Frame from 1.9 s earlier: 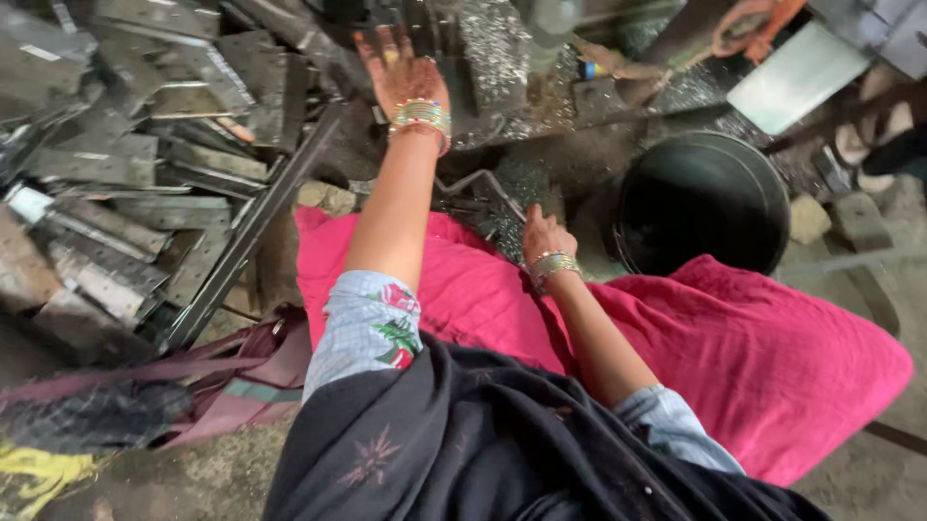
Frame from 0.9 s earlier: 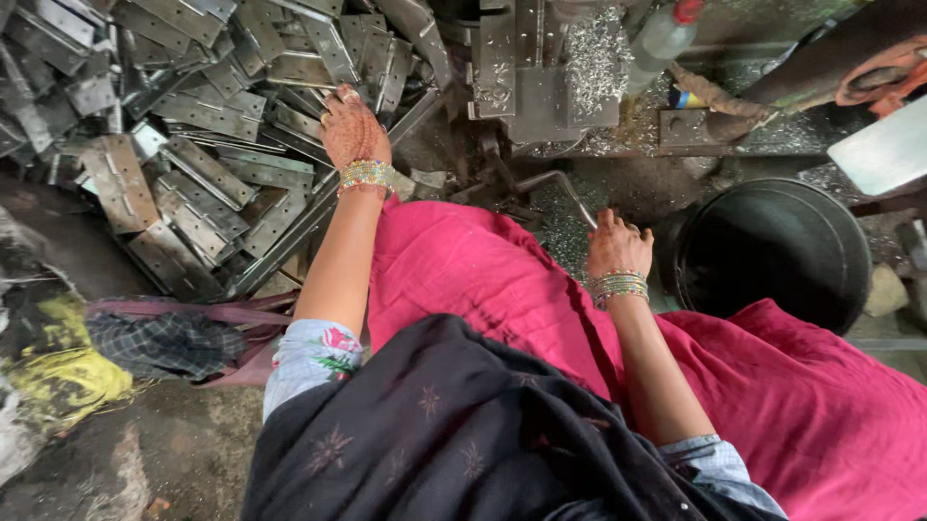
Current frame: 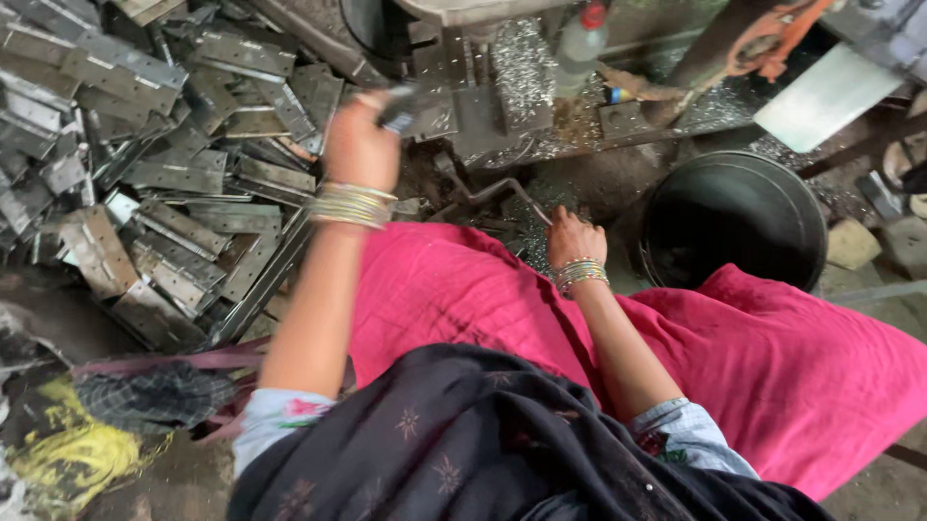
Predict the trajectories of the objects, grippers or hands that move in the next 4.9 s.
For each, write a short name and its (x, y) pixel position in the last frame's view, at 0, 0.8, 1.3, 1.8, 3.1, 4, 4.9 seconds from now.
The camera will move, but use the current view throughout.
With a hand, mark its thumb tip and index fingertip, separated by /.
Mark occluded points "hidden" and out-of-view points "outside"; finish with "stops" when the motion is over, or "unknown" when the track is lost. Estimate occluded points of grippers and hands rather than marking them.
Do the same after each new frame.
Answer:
bent metal lever handle: (523, 195) (519, 202) (525, 193) (527, 199) (535, 207) (543, 207) (536, 197)
steel hinge: (394, 110) (453, 112) (459, 85) (462, 68) (460, 65) (474, 105) (461, 62)
left hand: (384, 129)/(395, 106) (469, 149)/(463, 146) (473, 125)/(464, 116) (475, 104)/(472, 107) (502, 111)/(492, 107) (487, 137)/(482, 135) (482, 103)/(476, 109)
right hand: (549, 230)/(559, 221) (555, 238)/(561, 225) (565, 244)/(555, 222) (563, 230)/(573, 217) (562, 228)/(567, 213) (586, 238)/(592, 214) (583, 228)/(590, 217)

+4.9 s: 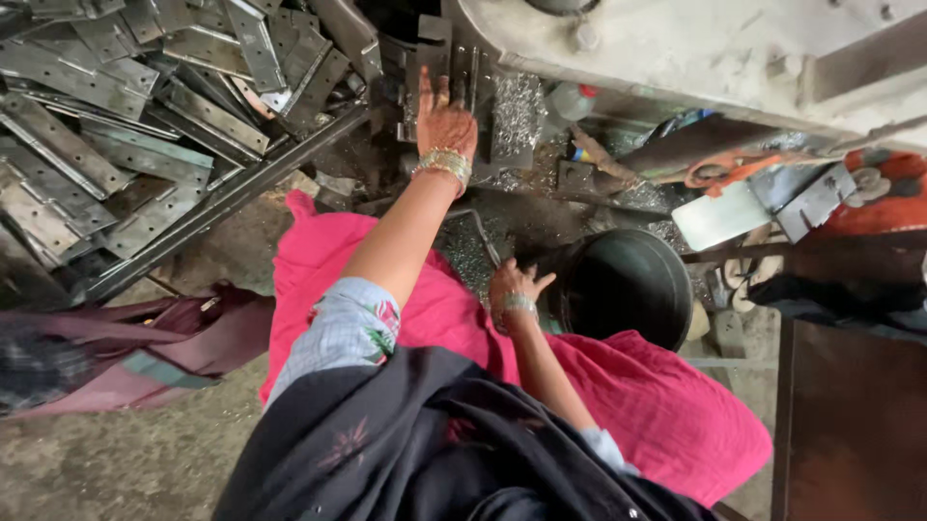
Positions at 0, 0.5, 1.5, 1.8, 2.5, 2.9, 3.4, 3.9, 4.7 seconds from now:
bent metal lever handle: (481, 230) (483, 232) (529, 232) (529, 232) hidden hidden (496, 222) (494, 257) (483, 254)
steel hinge: (463, 80) (450, 60) hidden hidden hidden hidden hidden hidden hidden
steel hinge: hidden hidden (378, 121) (464, 159) (487, 193) (479, 152) (459, 141) (465, 141) (462, 125)
left hand: (468, 126)/(459, 128) (472, 102)/(468, 91) (374, 150)/(365, 124) (454, 184)/(458, 167) (466, 185)/(459, 178) (449, 148)/(446, 143) (473, 178)/(464, 177) (475, 176)/(469, 162) (476, 152)/(465, 141)
right hand: (508, 272)/(516, 264) (502, 293)/(512, 268) (436, 197)/(452, 163) (459, 203)/(476, 159) (494, 215)/(484, 196) (517, 185)/(535, 152) (520, 240)/(523, 236) (507, 272)/(514, 266) (504, 275)/(511, 263)

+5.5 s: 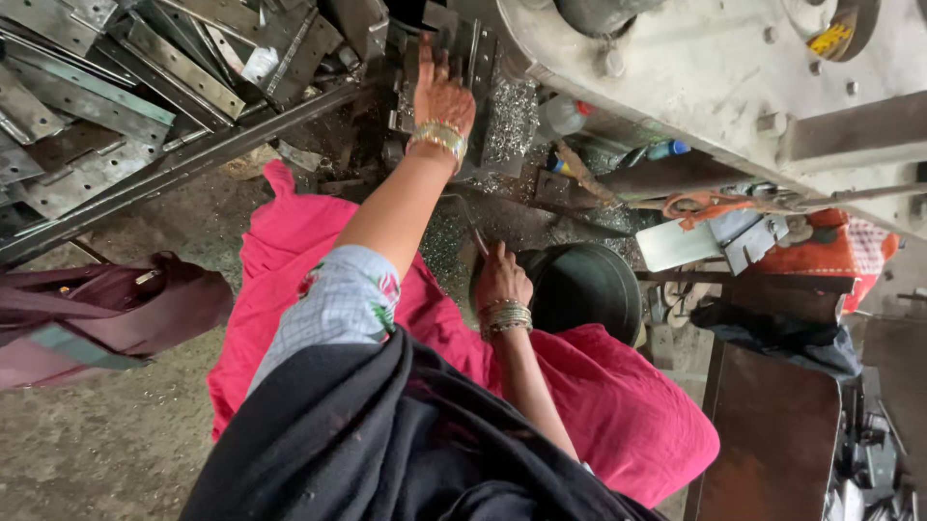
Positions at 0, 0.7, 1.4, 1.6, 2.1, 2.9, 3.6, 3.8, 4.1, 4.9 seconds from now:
bent metal lever handle: (472, 224) (484, 223) (476, 241) (483, 233) (480, 240) (470, 243) (476, 229) (476, 228) (476, 226) (479, 247)
steel hinge: (463, 61) (470, 152) (453, 127) (463, 129) (462, 114) (478, 84) hidden hidden hidden hidden
steel hinge: hidden hidden hidden hidden hidden hidden hidden hidden (252, 20) (459, 150)
left hand: (461, 110)/(453, 108) (469, 188)/(464, 168) (456, 167)/(449, 158) (467, 169)/(452, 167) (467, 150)/(458, 137) (474, 137)/(467, 131) (412, 95)/(412, 98) (278, 58)/(267, 44) (270, 48)/(264, 44) (459, 196)/(455, 191)
right hand: (487, 269)/(494, 261) (496, 241)/(508, 231) (479, 250)/(493, 243) (492, 251)/(502, 247) (492, 267)/(505, 254) (479, 280)/(484, 273) (491, 275)/(502, 265) (495, 268)/(507, 258) (488, 268)/(502, 258) (490, 263)/(497, 257)

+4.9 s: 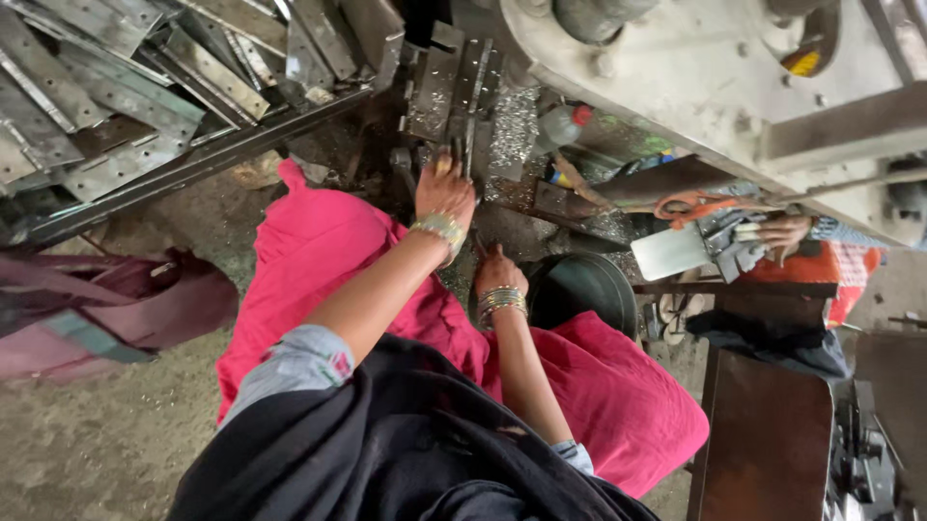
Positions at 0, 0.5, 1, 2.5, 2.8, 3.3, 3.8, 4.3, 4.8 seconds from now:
steel hinge: (459, 148) (464, 122) (462, 125) (480, 63) (448, 129) (504, 94) (463, 128) (466, 127) (464, 106)
left hand: (458, 191)/(453, 187) (460, 137)/(453, 125) (469, 166)/(458, 162) (473, 104)/(465, 104) (438, 171)/(443, 145) (513, 140)/(506, 131) (469, 171)/(461, 157) (463, 174)/(458, 168) (472, 152)/(464, 144)
right hand: (485, 257)/(491, 252) (477, 271)/(485, 263) (471, 271)/(480, 265) (471, 274)/(474, 276) (485, 253)/(488, 241) (480, 258)/(491, 239) (495, 249)/(500, 239) (480, 277)/(487, 270) (485, 266)/(488, 283)

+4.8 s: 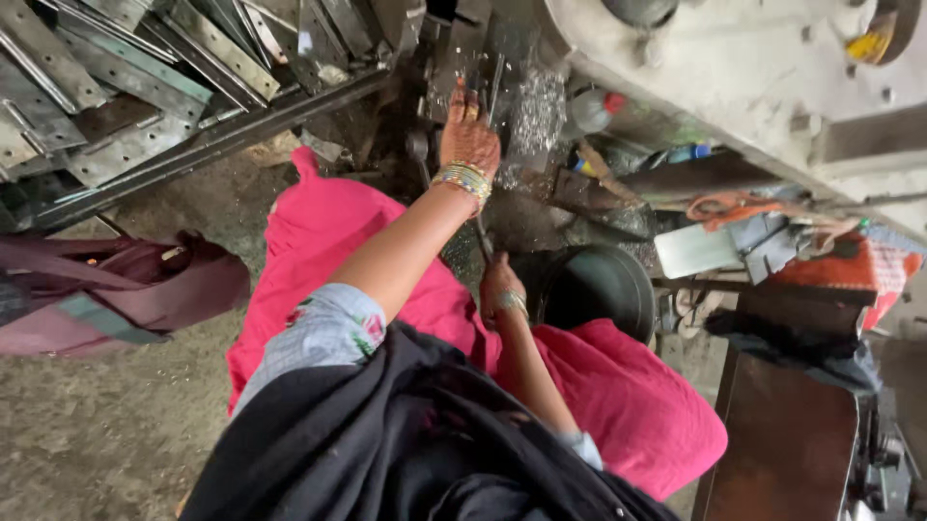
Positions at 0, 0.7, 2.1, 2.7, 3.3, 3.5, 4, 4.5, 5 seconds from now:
bent metal lever handle: (482, 236) (474, 226) (485, 219) (498, 225) (484, 221) (476, 235) (466, 233) (477, 232) (481, 236)
steel hinge: (487, 90) (490, 43) hidden hidden hidden hidden hidden hidden hidden
steel hinge: hidden hidden hidden outside (471, 133) (478, 118) (476, 90) (493, 74) (510, 56)
left hand: (493, 138)/(485, 129) (491, 82)/(481, 84) (314, 31)/(314, 39) (318, 6)/outside (463, 171)/(456, 170) (473, 164)/(463, 166) (480, 136)/(460, 140) (497, 124)/(485, 124) (506, 96)/(496, 89)
right hand: (499, 256)/(501, 273) (495, 274)/(501, 261) (512, 253)/(511, 257) (511, 262)/(519, 255) (505, 259)/(508, 251) (487, 269)/(495, 263) (482, 271)/(491, 259) (486, 275)/(495, 264) (492, 274)/(497, 268)

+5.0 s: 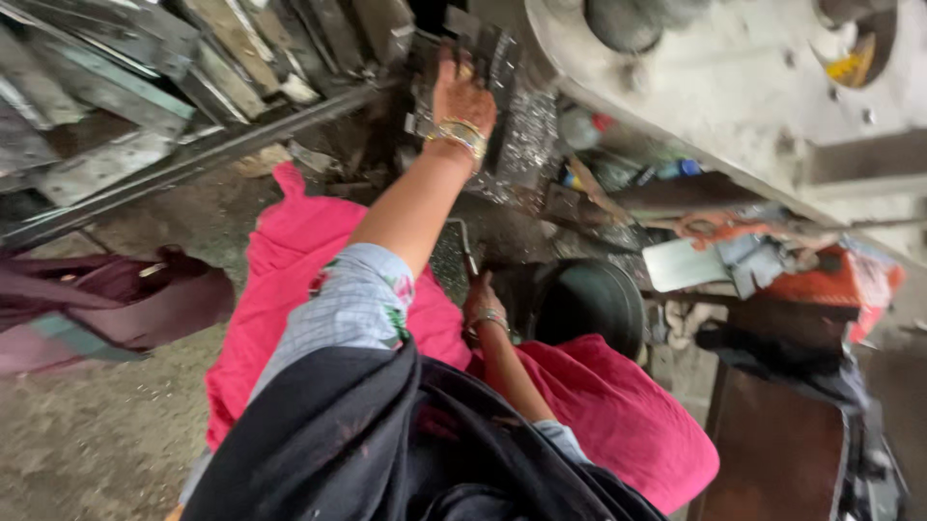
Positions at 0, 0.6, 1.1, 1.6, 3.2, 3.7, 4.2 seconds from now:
bent metal lever handle: (465, 242) (468, 230) (468, 232) (459, 246) (455, 230) (476, 230) (485, 223)
steel hinge: (488, 61) (461, 135) (464, 118) (459, 117) (464, 45) hidden hidden
left hand: (485, 101)/(475, 94) (466, 172)/(461, 165) (467, 151)/(458, 149) (462, 153)/(456, 138) (470, 88)/(465, 71) unknown
right hand: (477, 279)/(482, 273) (488, 264)/(490, 258) (480, 270)/(487, 262) (476, 282)/(484, 272) (461, 301)/(472, 281) (485, 260)/(501, 245) (495, 251)/(509, 240)

